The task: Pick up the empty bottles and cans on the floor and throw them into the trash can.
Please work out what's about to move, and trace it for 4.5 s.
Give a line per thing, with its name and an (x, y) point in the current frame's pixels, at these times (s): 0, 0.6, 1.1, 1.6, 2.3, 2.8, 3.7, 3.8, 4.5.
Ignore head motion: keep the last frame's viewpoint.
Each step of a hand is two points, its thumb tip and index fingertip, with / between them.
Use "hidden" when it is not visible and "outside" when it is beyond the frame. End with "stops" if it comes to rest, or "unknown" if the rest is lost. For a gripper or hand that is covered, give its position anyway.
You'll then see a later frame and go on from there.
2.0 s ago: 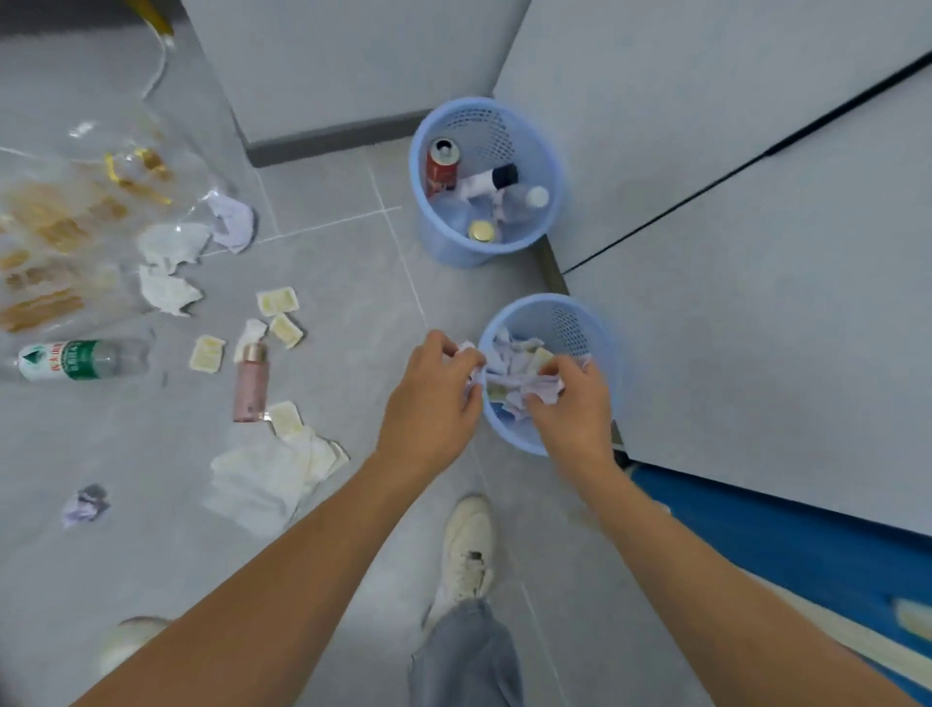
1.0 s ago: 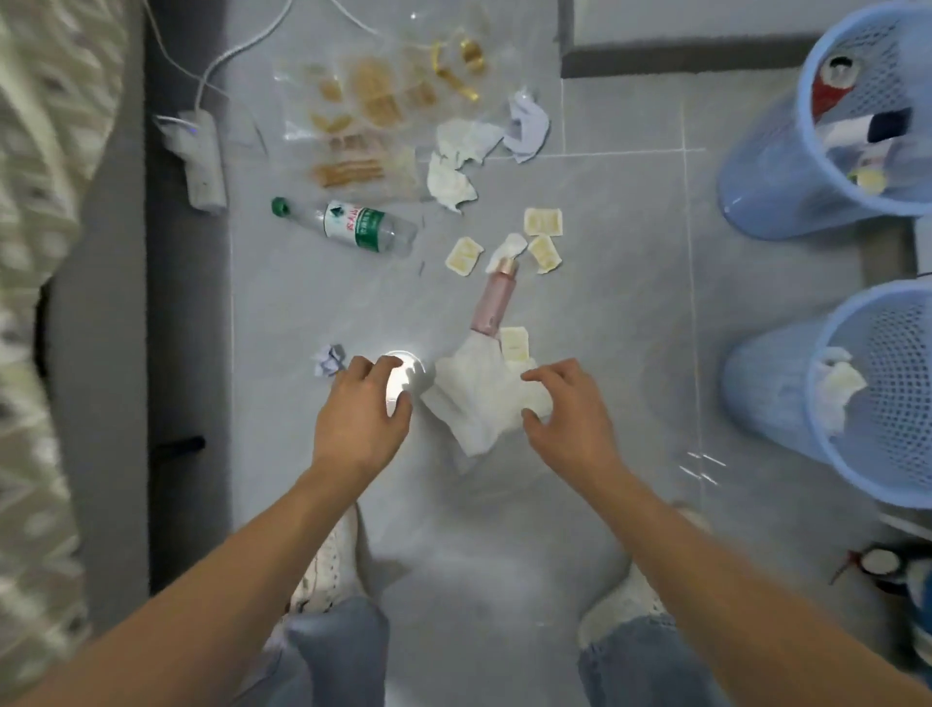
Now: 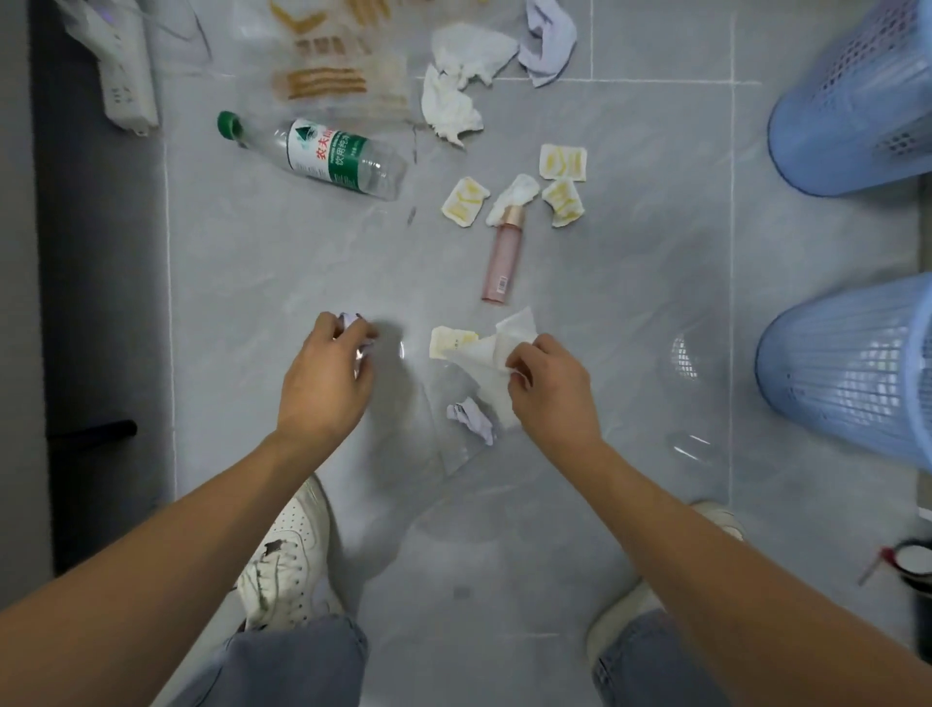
crumpled paper ball: (354, 329) outside hidden hidden hidden hidden hidden hidden hidden
large white tissue sheet: (495, 357) outside outside outside outside outside outside outside hidden
small clear bag with paper scrap: (469, 420) (469, 420) (469, 420) (469, 420) (469, 420) (470, 397) (599, 346) (727, 331) outside
bunch of stained wrappers: (540, 353) (540, 353) (540, 353) (540, 353) (521, 374) (517, 374) (771, 322) outside outside
small yellowish packet: (451, 343) (451, 343) (451, 343) (451, 343) (451, 343) (461, 344) hidden hidden (742, 356)
left hand: (364, 353)/(374, 335) outside outside outside (469, 450)/(456, 369) (451, 403)/(464, 364) (567, 346)/(607, 342) (694, 325)/(752, 322) outside
right hand: (529, 378)/(519, 378) outside outside outside (530, 413)/(529, 350) (541, 384)/(535, 363) (803, 355)/(808, 340) outside outside

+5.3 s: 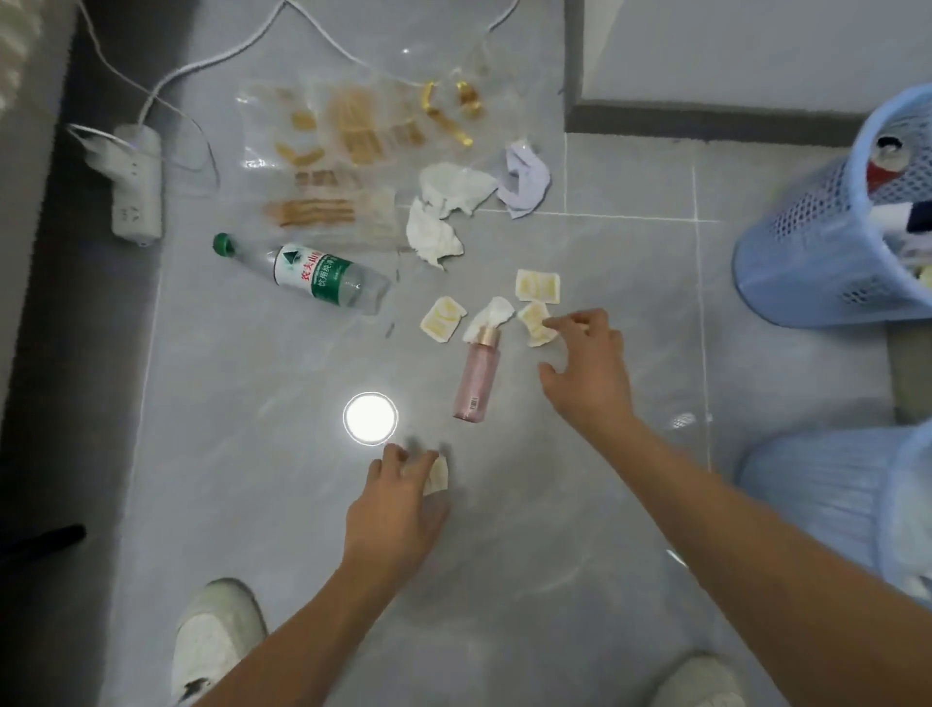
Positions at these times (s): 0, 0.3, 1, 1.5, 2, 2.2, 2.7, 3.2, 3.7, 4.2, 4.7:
small yellowish packet: (435, 474) (441, 474) outside hidden hidden hidden hidden hidden hidden hidden hidden
pair of small yellowish packets: (537, 303) (526, 305) outside outside hidden hidden hidden hidden hidden hidden hidden
yellowish packet with white tissue: (443, 318) (443, 318) (443, 318) (443, 318) (443, 318) (443, 318) (453, 319) (448, 256) (456, 279) (487, 261) (925, 363)
bunch of white tissues and lavender paper: (478, 185) (478, 185) (478, 185) (478, 185) (478, 185) (478, 185) (478, 185) (502, 190) (463, 214) (534, 229) outside
left hand: (450, 495)/(437, 454) (438, 492)/(443, 459) (899, 515)/(908, 498) outside (469, 244)/(467, 223) (448, 273)/(447, 243) (448, 329)/(453, 301) (442, 252)/(441, 242) (441, 263)/(443, 251) (480, 235)/(474, 218) outside
right hand: (548, 367)/(549, 326) (521, 335)/(511, 278) outside outside (625, 257)/(609, 210) (544, 254)/(522, 223) (512, 314)/(496, 304) (526, 200)/(522, 185) (498, 222)/(486, 217) (586, 220)/(584, 208) outside

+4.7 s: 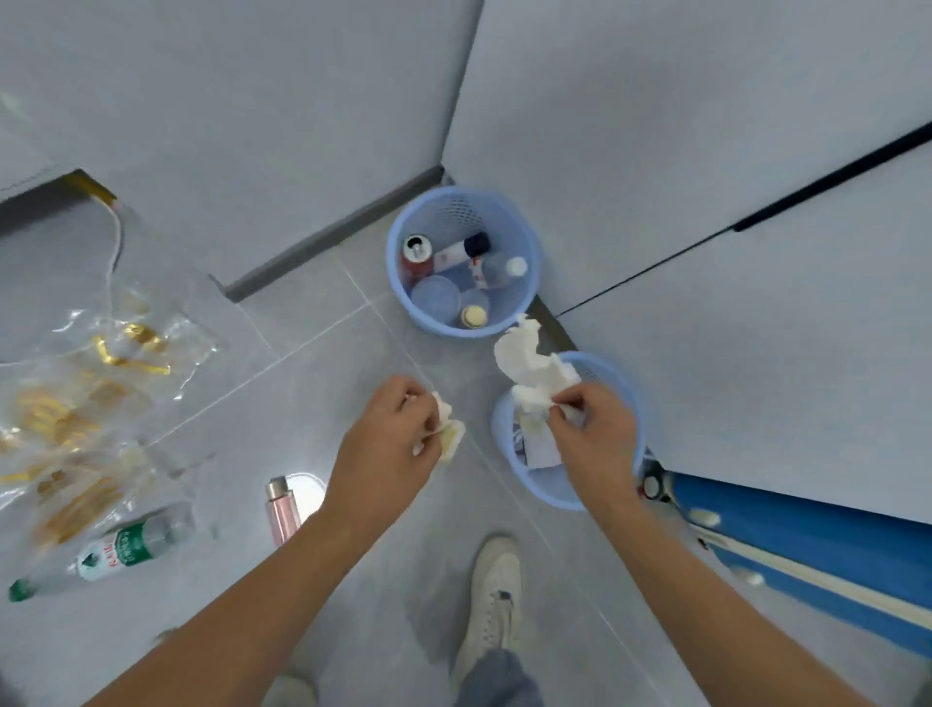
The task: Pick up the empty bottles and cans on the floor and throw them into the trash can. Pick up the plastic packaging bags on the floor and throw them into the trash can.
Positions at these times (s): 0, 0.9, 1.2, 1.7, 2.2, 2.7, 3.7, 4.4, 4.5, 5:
yellowish packet with white tissue: (446, 430) (540, 435) (540, 435) (540, 435) (540, 435) (540, 435) (540, 435) hidden hidden hidden
bunch of white tissues and lavender paper: (533, 369) (565, 433) (582, 429) (582, 429) (582, 429) (582, 429) (582, 429) hidden hidden hidden
green-capped water bottle: (108, 552) (108, 552) (108, 552) (104, 559) (167, 551) (234, 393) (460, 257) (398, 273) stops
small pink bottle: (282, 512) (282, 512) (282, 512) (272, 524) (272, 529) (329, 396) (483, 263) hidden hidden hidden
left hand: (441, 435)/(427, 432) (503, 474)/(496, 457) (265, 553)/(264, 539) (77, 606)/(66, 564) (148, 589)/(129, 565) (220, 429)/(188, 377) (469, 273)/(446, 244) (21, 482)/(16, 473) outside (13, 467)/(4, 469)
right hand: (557, 414)/(557, 408) (562, 442)/(555, 430) (340, 498)/(324, 486) (253, 513)/(269, 480) (249, 515)/(255, 491) (313, 393)/(327, 361) (479, 271)/(489, 254) (130, 420)/(122, 421) (95, 433)/(88, 430) (49, 380)/outside

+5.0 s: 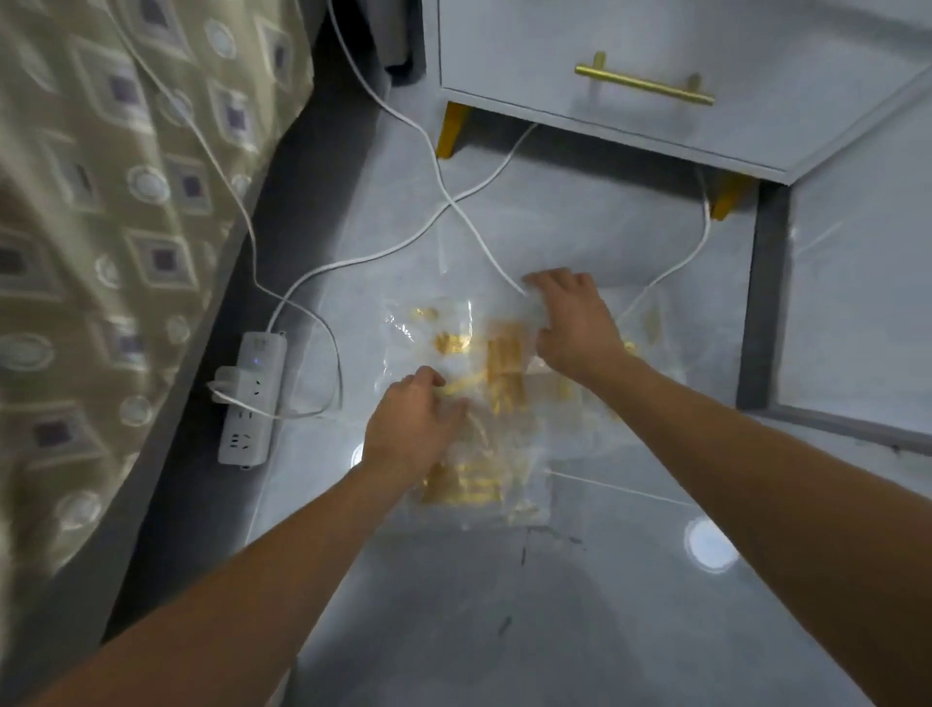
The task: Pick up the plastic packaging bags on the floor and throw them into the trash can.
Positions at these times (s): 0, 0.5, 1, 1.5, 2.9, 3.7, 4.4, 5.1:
clear plastic bag with gold print: (582, 372) (600, 416) (612, 434) (661, 478) hidden hidden hidden outside
left hand: (465, 397)/(443, 382) (508, 387)/(494, 376) (550, 454)/(541, 431) (557, 475)/(567, 449) unknown
right hand: (553, 340)/(530, 286) (636, 349)/(630, 350) (674, 402)/(672, 398) (863, 505)/(835, 506) unknown

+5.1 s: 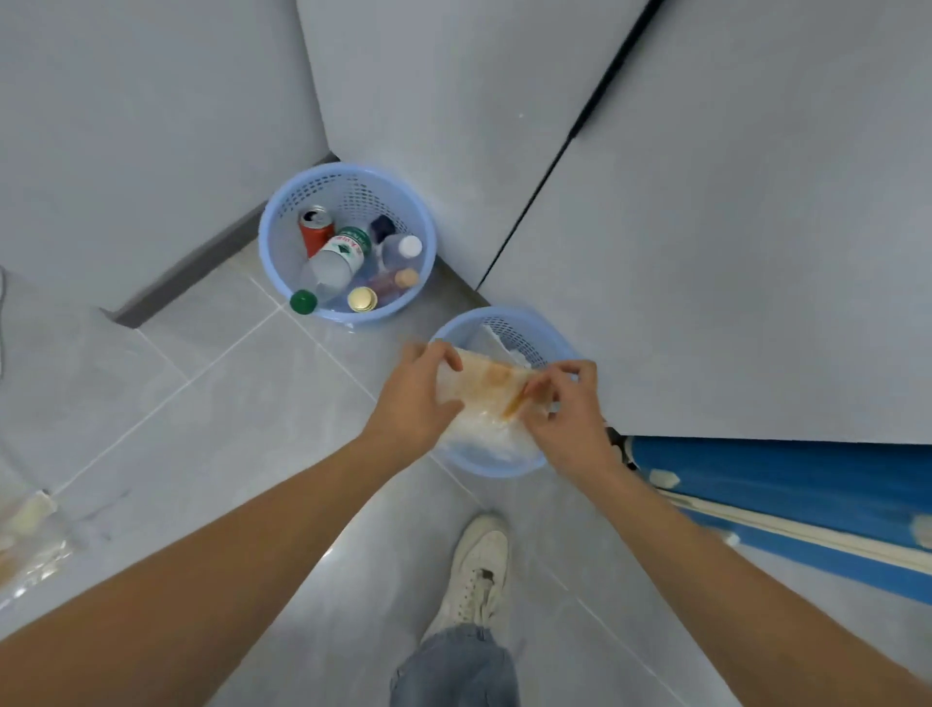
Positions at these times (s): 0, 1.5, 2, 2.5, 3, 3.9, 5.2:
clear plastic bag with gold print: (485, 399) (486, 376) (373, 403) hidden hidden hidden hidden
clear plastic bag with gold print: (22, 539) (22, 539) (22, 539) (22, 539) outside outside outside
left hand: (463, 405)/(457, 371) (483, 429)/(487, 388) (154, 467)/(160, 410) outside outside outside outside
right hand: (532, 412)/(529, 398) (497, 424)/(493, 396) (264, 458)/(272, 417) outside (7, 498)/(18, 466) outside outside

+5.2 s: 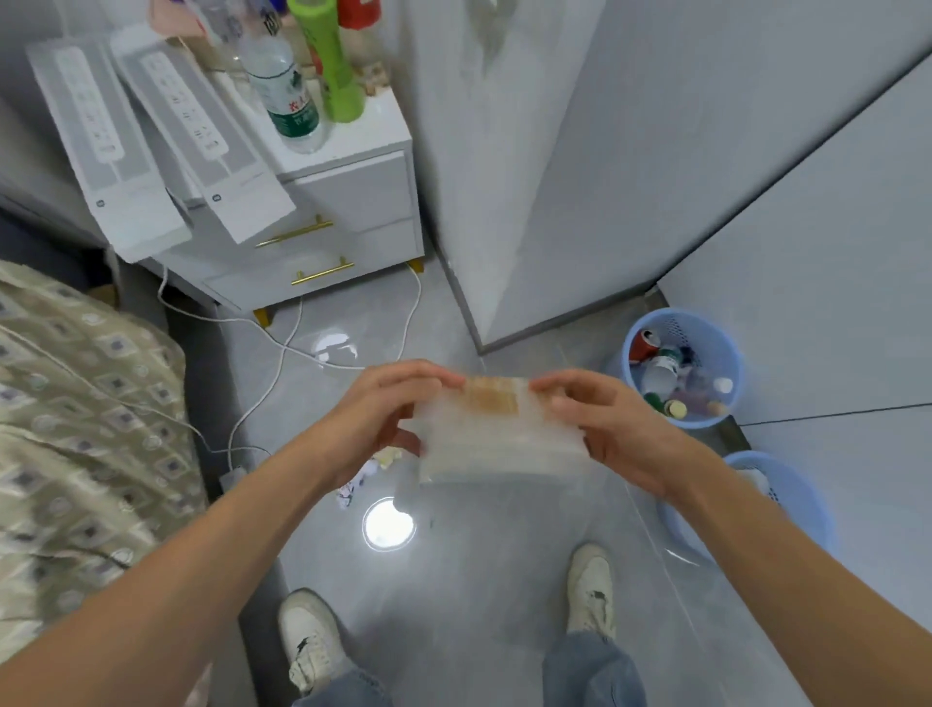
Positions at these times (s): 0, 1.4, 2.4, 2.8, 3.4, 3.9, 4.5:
clear plastic bag with gold print: (498, 430) (734, 515) (753, 503) (738, 508) stops
crumpled printed paper ball: (348, 493) (348, 493) (348, 493) (348, 493) (348, 493) (359, 484) (500, 475)
white paper scrap with yellowish packet: (382, 462) (382, 462) (382, 462) (382, 462) (382, 462) (370, 466) (558, 473)
left hand: (436, 385)/(462, 388) (712, 519)/(730, 497) (698, 513)/(724, 486) (477, 483)/(490, 453) (325, 527)/(318, 505) (366, 489)/(360, 476) (513, 483)/(515, 462)
right hand: (548, 408)/(530, 394) (736, 535)/(750, 512) (766, 530)/(772, 499) (557, 517)/(547, 481) (389, 489)/(380, 466) (386, 468)/(377, 464) (570, 484)/(567, 476)

